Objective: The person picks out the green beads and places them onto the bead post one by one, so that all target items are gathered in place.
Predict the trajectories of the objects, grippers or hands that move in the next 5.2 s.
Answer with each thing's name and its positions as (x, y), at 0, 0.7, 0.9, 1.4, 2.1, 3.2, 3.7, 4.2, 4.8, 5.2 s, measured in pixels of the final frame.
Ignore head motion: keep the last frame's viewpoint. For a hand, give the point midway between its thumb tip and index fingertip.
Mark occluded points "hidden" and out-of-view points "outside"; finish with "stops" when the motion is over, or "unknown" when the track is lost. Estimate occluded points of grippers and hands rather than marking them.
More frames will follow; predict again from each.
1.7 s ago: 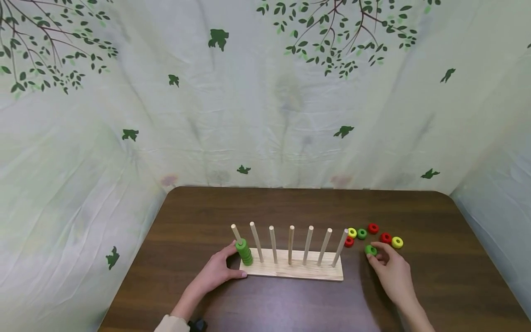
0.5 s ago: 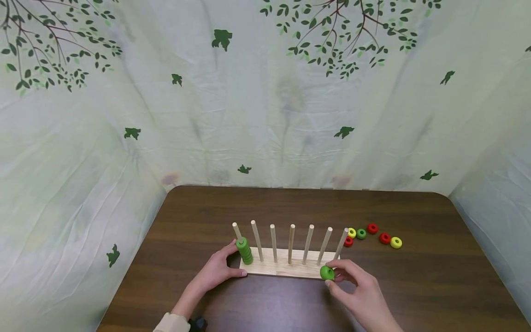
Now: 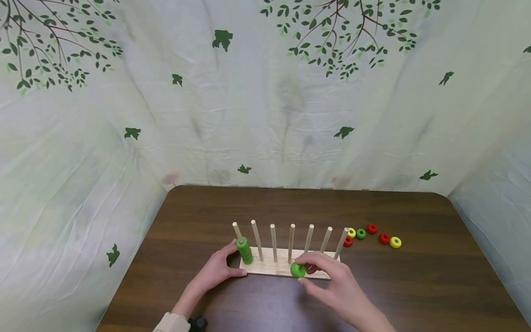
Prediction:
green wooden bead: (298, 269) (265, 246) (255, 239) (241, 225) (235, 223) (240, 239) stops
right hand: (290, 272) (259, 250) (249, 242) (233, 228) (226, 226) (238, 239) (261, 262) (296, 270) (338, 266) (352, 245)

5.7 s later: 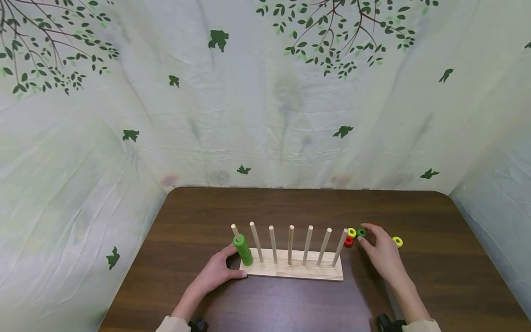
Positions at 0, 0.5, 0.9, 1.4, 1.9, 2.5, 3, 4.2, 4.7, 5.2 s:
green wooden bead: (362, 232) (361, 237) (361, 244) (359, 256) (357, 268) (327, 278) (300, 276) (248, 237) (234, 224) (230, 222)
right hand: (352, 231) (351, 235) (350, 243) (349, 254) (346, 268) (318, 280) (293, 279) (241, 239) (228, 225) (222, 225)

